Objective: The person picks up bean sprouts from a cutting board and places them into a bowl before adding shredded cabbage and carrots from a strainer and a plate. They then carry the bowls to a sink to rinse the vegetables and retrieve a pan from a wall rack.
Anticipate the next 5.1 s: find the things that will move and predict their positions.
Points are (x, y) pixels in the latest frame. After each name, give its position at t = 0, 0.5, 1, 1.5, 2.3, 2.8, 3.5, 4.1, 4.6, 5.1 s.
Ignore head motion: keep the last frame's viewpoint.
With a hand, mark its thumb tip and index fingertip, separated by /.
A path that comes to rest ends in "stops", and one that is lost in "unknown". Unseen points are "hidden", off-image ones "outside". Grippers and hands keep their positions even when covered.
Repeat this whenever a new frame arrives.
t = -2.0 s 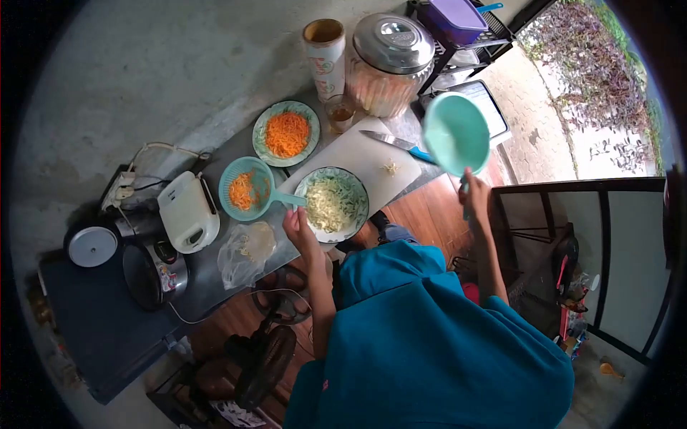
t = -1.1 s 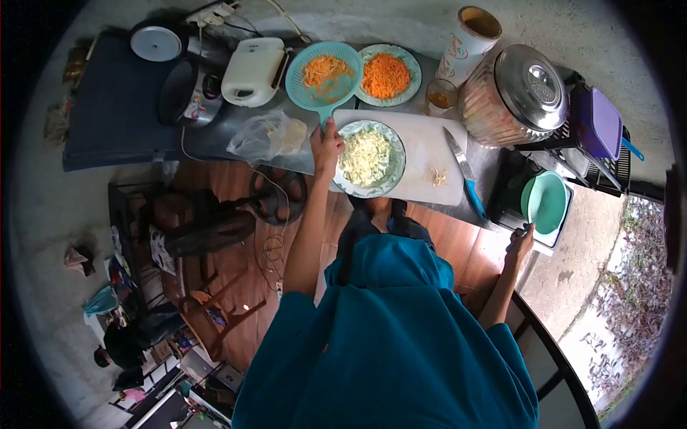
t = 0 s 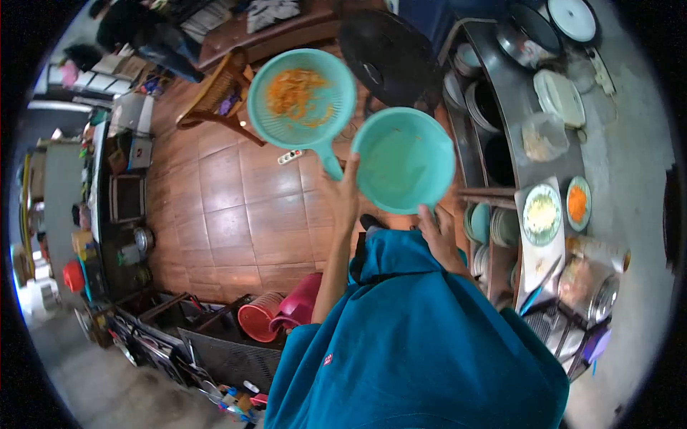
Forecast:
teal plastic strainer with handle: (303, 100) (431, 95) (532, 143) (540, 145) (549, 155) (553, 157) (534, 154) (539, 148) (540, 153) (541, 153)
teal plastic bowl with handle: (403, 160) (447, 184) (521, 208) (535, 208) (549, 213) (553, 217) (532, 205) (542, 208) stops
handful of shredded cabbage: hidden hidden (540, 212) (555, 214) (595, 220) (550, 219) (532, 209) (541, 210) stops
left hand: (355, 155)/(352, 161) (419, 166)/(407, 170) (506, 192)/(496, 198) (519, 193)/(510, 201) (536, 201)/(528, 204) (540, 203)/(534, 204) (518, 196)/(509, 203) (527, 194)/(519, 198) stops
right hand: (427, 208)/(422, 216) (511, 224)/(513, 214) (539, 207)/(548, 200) (557, 214)/(560, 208) (593, 221)/(592, 217) (562, 217)/(561, 209) (542, 214)/(544, 210) (581, 219)/(581, 211) (555, 210)/(554, 207) (546, 216)/(551, 210)

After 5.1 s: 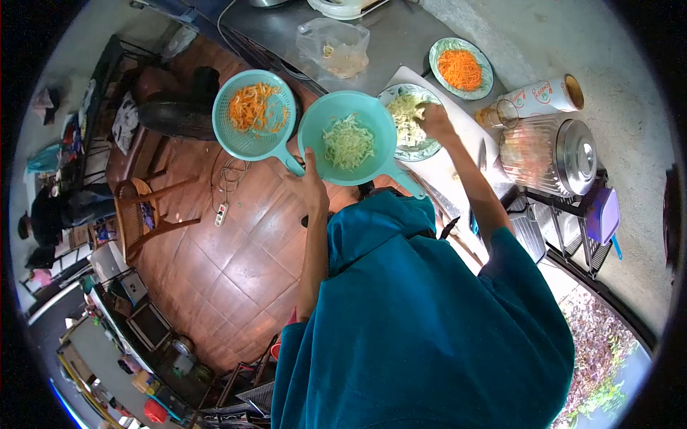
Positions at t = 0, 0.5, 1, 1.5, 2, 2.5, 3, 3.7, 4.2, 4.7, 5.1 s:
teal plastic strainer with handle: (254, 115) (250, 118) (250, 114) (194, 212) (197, 345) (178, 364) (150, 361) (102, 320) (88, 303) (75, 285) (74, 287)
teal plastic bowl with handle: (347, 137) (341, 136) (333, 148) (250, 226) (186, 336) (154, 346) (130, 346) (92, 310) (74, 279) (66, 262) (66, 268)
handful of shredded cabbage: (348, 143) (342, 143) (334, 157) (254, 241) (196, 339) (160, 348) (133, 347) (93, 310) (76, 280) (68, 263) (67, 269)
left hand: (307, 149)/(304, 161) (304, 150)/(301, 162) (303, 150)/(299, 161) (248, 221)/(250, 226) (209, 327)/(218, 329) (178, 347)/(183, 350) (147, 347)/(150, 349) (102, 312)/(105, 313) (89, 298)/(89, 297) (76, 281)/(77, 279) (74, 282)/(75, 280)
right hand: (410, 119)/(415, 107) (424, 117)/(423, 111) (358, 136)/(358, 124) (272, 200)/(258, 195) (201, 320)/(197, 318) (166, 336)/(166, 337) (132, 342)/(132, 344) (96, 295)/(99, 294) (75, 270)/(77, 270) (67, 254)/(70, 254) (67, 258)/(69, 257)

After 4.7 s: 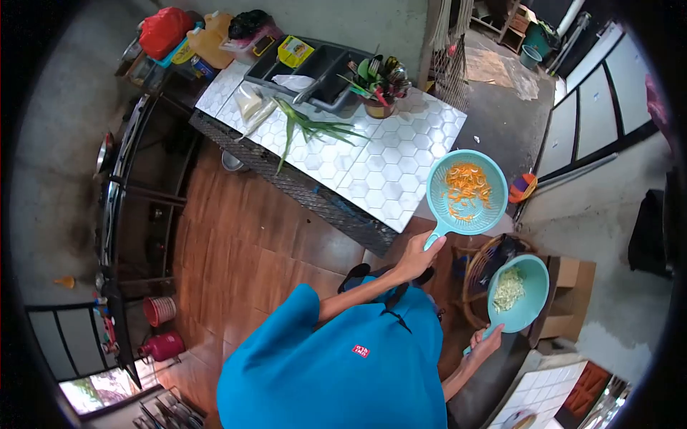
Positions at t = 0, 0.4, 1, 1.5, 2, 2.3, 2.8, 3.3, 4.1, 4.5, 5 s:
teal plastic strainer with handle: (467, 192) (501, 129) (499, 62) (482, 61) (480, 18) outside outside outside outside outside outside
teal plastic bowl with handle: (518, 293) (562, 186) (549, 108) (543, 89) (523, 27) (513, 17) (507, 5) (500, 8) outside stops
handful of shredded cabbage: (508, 290) (553, 187) (543, 110) (538, 91) (521, 30) (511, 19) (506, 8) (500, 11) outside stops
left hand: (445, 238)/(441, 247) (496, 169)/(492, 182) (496, 88)/(495, 96) (481, 82)/(482, 90) (484, 32)/(485, 37) (489, 6)/(490, 10) outside outside outside outside outside
right hand: (506, 325)/(489, 325) (564, 218)/(552, 224) (557, 136)/(547, 143) (549, 108)/(541, 115) (531, 41)/(527, 47) (522, 28)/(519, 32) (512, 12)/(510, 17) (502, 14)/(499, 18) outside outside outside

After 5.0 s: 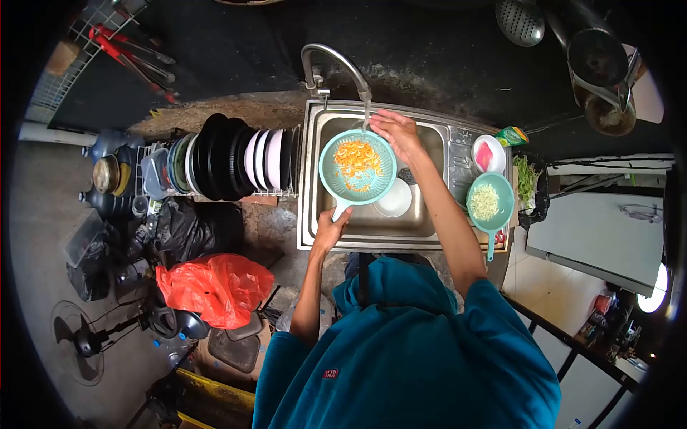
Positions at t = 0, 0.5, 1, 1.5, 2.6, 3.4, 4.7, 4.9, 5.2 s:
teal plastic strainer with handle: (357, 167) (370, 152) (368, 158) (382, 149) (389, 152) (386, 160) (365, 155) (368, 161) (380, 140)
left hand: (350, 208)/(346, 222) (369, 192)/(366, 204) (381, 203)/(381, 205) (343, 203)/(341, 201) (350, 153)/(357, 155) (351, 155)/(350, 150) (318, 154)/(318, 142) (318, 154)/(319, 144) (317, 157)/(319, 149)
right hand: (378, 123)/(377, 112) (377, 131)/(373, 121) (388, 178)/(388, 183) (393, 175)/(389, 181) (398, 178)/(396, 191) (395, 186)/(392, 197) (382, 178)/(380, 185) (381, 185)/(380, 190) (386, 174)/(381, 179)

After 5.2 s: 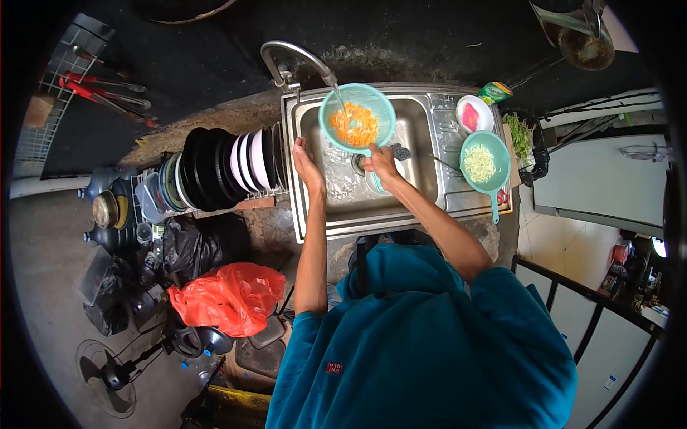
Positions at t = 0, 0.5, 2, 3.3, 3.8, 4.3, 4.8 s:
teal plastic strainer with handle: (356, 118) (350, 124) (363, 113) (346, 134) (369, 122) (360, 128) (375, 112)
left hand: (294, 147)/(297, 138) (292, 151)/(296, 142) (298, 143)/(307, 133) (307, 159)/(320, 151) (307, 73)/(276, 64) (332, 101)/(316, 95) (296, 121)/(296, 121)

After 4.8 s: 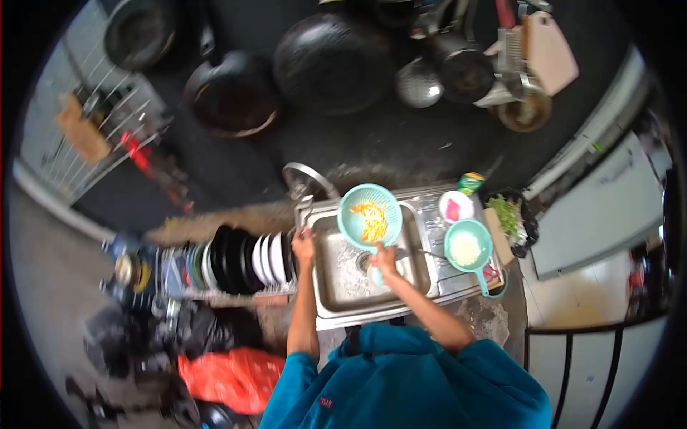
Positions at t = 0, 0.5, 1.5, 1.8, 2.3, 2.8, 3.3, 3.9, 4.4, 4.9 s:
teal plastic strainer with handle: (369, 217) (366, 216) (398, 230) (412, 222) (434, 209) (394, 233) (389, 249) (393, 251) (365, 253) (337, 255)
metal saucepan with wooden handle: (525, 106) (525, 106) (525, 106) (525, 106) (525, 106) (525, 106) (516, 104) (562, 99) (515, 230) (445, 265)
left hand: (307, 225)/(307, 226) (312, 198)/(317, 210) (304, 191)/(301, 192) (307, 199)/(305, 199) (426, 257)/(422, 247) (406, 258)/(412, 265) (394, 274)/(403, 280) (393, 276)/(404, 291) (368, 277)/(378, 287) (338, 278)/(347, 290)
right hand: (374, 242)/(372, 249) (372, 241)/(367, 249) (415, 250)/(408, 262) (429, 246)/(424, 257) (451, 236)/(443, 241) (502, 210)/(499, 207) (523, 50)/(529, 48) (587, 50)/(593, 50) (547, 179)/(552, 175) (517, 277)/(515, 277)

